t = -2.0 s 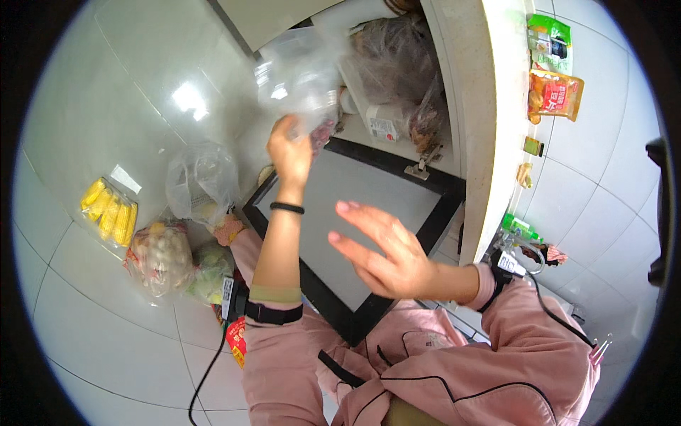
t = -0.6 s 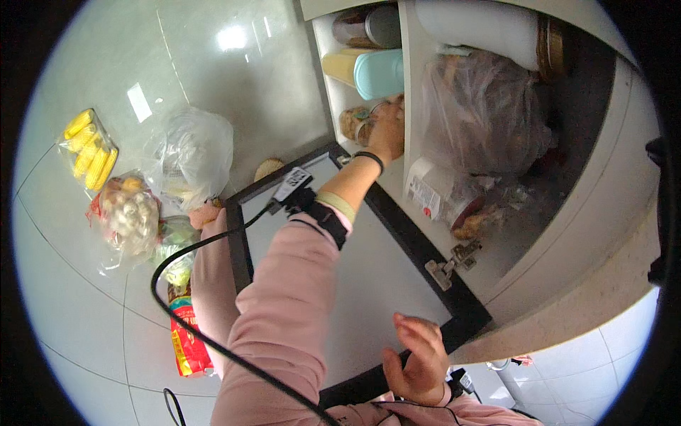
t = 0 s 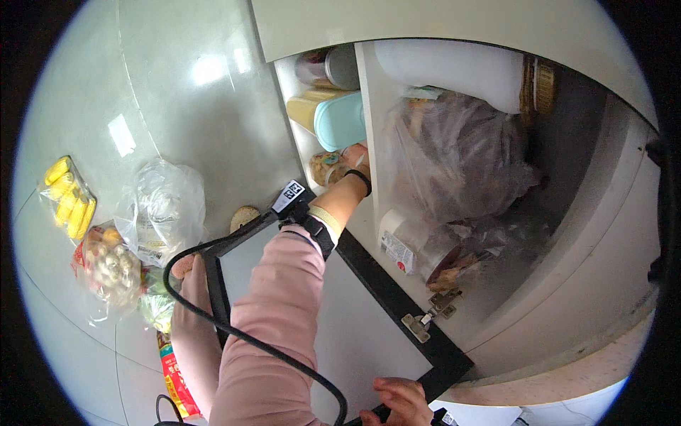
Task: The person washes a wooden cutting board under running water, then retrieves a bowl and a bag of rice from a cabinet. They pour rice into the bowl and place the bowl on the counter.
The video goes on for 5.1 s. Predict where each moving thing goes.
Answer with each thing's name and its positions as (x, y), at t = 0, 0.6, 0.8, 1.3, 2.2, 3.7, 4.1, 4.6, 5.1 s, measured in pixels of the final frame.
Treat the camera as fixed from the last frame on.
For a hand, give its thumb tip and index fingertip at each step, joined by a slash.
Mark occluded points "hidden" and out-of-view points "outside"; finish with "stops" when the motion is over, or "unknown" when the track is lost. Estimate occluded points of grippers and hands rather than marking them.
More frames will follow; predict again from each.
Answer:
clear plastic rice container: hidden (343, 172) (312, 153) (297, 153) hidden (536, 363) (532, 351) (517, 353) (531, 343)
light blue container lid: hidden (367, 162) (359, 162) (349, 159) hidden (550, 359) (550, 359) (566, 344) (617, 283)
left hand: (372, 167)/(375, 149) (354, 182)/(370, 153) (336, 193)/(354, 158) (322, 185)/(337, 140) unknown
right hand: (360, 410)/(376, 395) (356, 402)/(376, 377) (356, 400)/(374, 375) (360, 397)/(387, 376) outside (515, 378)/(522, 361) (516, 377)/(520, 359) (510, 376)/(518, 358) (452, 404)/(465, 389)

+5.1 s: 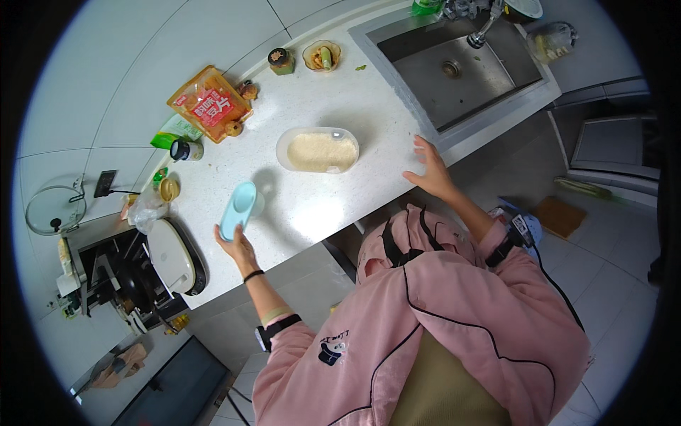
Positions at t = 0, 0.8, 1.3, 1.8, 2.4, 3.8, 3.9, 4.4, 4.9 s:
light blue container lid: (239, 209) hidden hidden hidden (257, 201) stops
black-framed cabinet door: (340, 250) (340, 250) (340, 250) (340, 250) (340, 250) (340, 250) (281, 256) (212, 321) (212, 321)
left hand: (236, 223)/(215, 222) (453, 171)/(457, 162) (587, 149)/(593, 145) (611, 133)/(614, 128) (576, 185)/(577, 182) (357, 372)/(351, 376) (339, 374)/(334, 377) (256, 377)/(253, 378) (203, 386)/(201, 388)
right hand: (405, 176)/(416, 137) (517, 199)/(530, 195) (596, 145)/(601, 145) (592, 149)/(593, 146) (548, 151)/(541, 143) (286, 229)/(289, 235) (278, 220)/(282, 226) (226, 281)/(229, 280) (181, 348)/(181, 345)

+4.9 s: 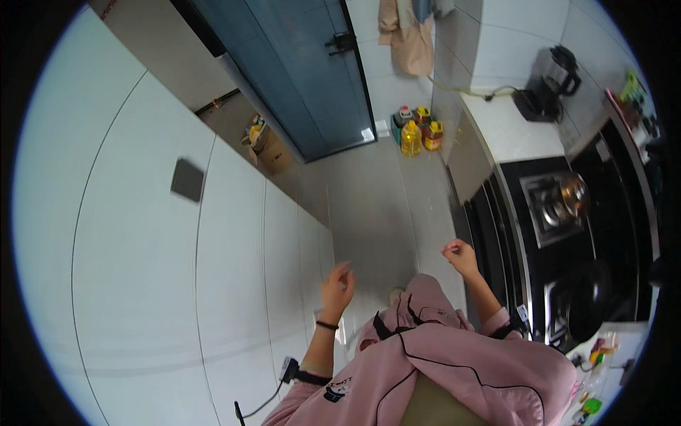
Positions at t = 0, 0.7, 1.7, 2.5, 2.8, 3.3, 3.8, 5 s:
left hand: (352, 272)/(347, 262) (230, 73)/(227, 74) (235, 33)/(235, 31) (303, 56)/(306, 54) (353, 118)/(355, 120) (455, 202)/(455, 205) (457, 368)/(456, 369) unknown
right hand: (443, 250)/(448, 251) (329, 87)/(328, 83) (367, 107)/(372, 110) (391, 161)/(396, 167) (402, 187)/(405, 194) (388, 300)/(384, 303) (379, 371)/(374, 369) outside

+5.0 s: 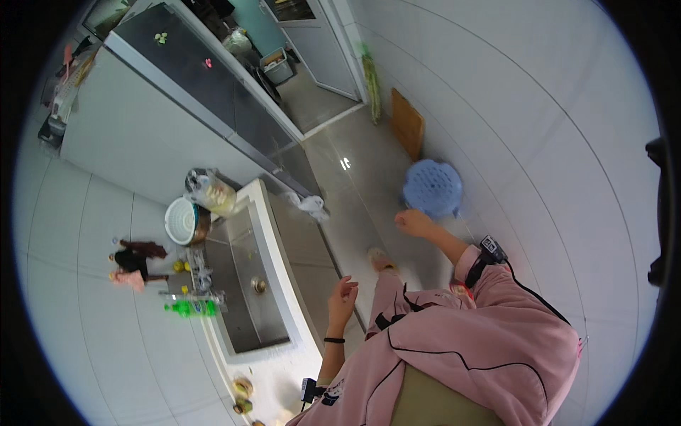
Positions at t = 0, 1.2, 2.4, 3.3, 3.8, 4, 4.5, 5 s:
dark hanging garment: hidden (189, 21) (189, 21) (181, 29) (180, 32) stops
left hand: (357, 288)/(353, 278) (282, 49)/(278, 47) (222, 38)/(218, 38) (191, 40)/(185, 37) stops
right hand: (403, 227)/(404, 225) (270, 53)/(269, 53) (209, 31)/(209, 30) (189, 47)/(190, 44) (193, 44)/(192, 42) (193, 43)/(192, 42) (197, 41)/(197, 34) (191, 42)/(191, 38)

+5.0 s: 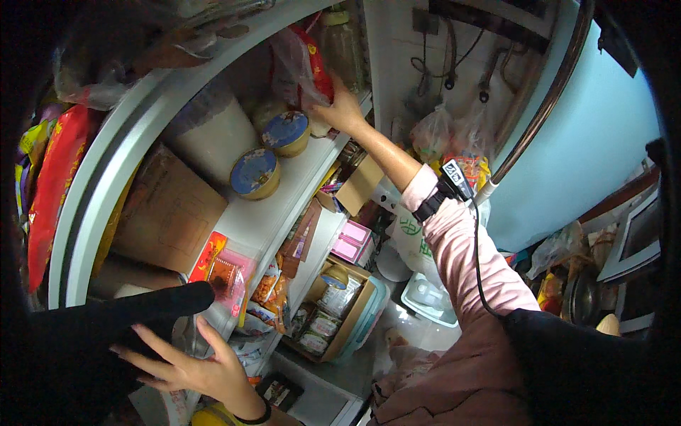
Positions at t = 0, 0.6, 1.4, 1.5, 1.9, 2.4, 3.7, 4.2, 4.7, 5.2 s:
red and clear rice bag: (304, 77) (308, 87) (315, 95) (317, 96) (394, 120) (411, 322) hidden hidden hidden hidden
dark hanging garment: (90, 351) (89, 354) (87, 363) (85, 364) (91, 366) (145, 338) hidden hidden hidden hidden
left hand: (194, 316)/(133, 322) (199, 326)/(138, 329) (208, 335)/(145, 339) (209, 336)/(146, 339) (211, 353)/(149, 353) (351, 406)/(312, 374) unknown
right hand: (315, 100)/(332, 68) (354, 108)/(341, 94) (400, 133)/(408, 141) (404, 137)/(413, 147) (464, 170)/(471, 175) (494, 313)/(507, 317) outside unknown

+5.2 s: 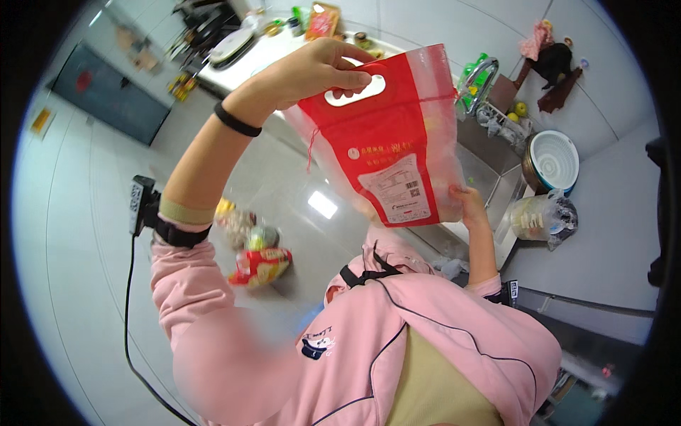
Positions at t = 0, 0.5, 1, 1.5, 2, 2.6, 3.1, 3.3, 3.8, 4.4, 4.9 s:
red and clear rice bag: (385, 144) (424, 89) (430, 235) (430, 277) (422, 278) (415, 283) (414, 281) (416, 282) (408, 281) (416, 276) (429, 281)
left hand: (373, 74)/(374, 69) (542, 67)/(526, 98) (333, 191)/(334, 201) (344, 201)/(351, 206) (343, 202)/(352, 208) (348, 218)/(352, 223) (349, 224)/(356, 228) (350, 226)/(359, 229) (344, 223)/(349, 228) (351, 223)/(359, 227) (363, 218)/(371, 224)
right hand: (450, 188)/(447, 188) (442, 164)/(408, 138) (507, 259)/(511, 246) (525, 334)/(528, 326) (525, 353)/(535, 345) (511, 351)/(525, 346) (512, 343)/(529, 341) (514, 341)/(532, 340) (508, 337)/(526, 336) (529, 338)/(542, 337) (533, 349)/(542, 344)

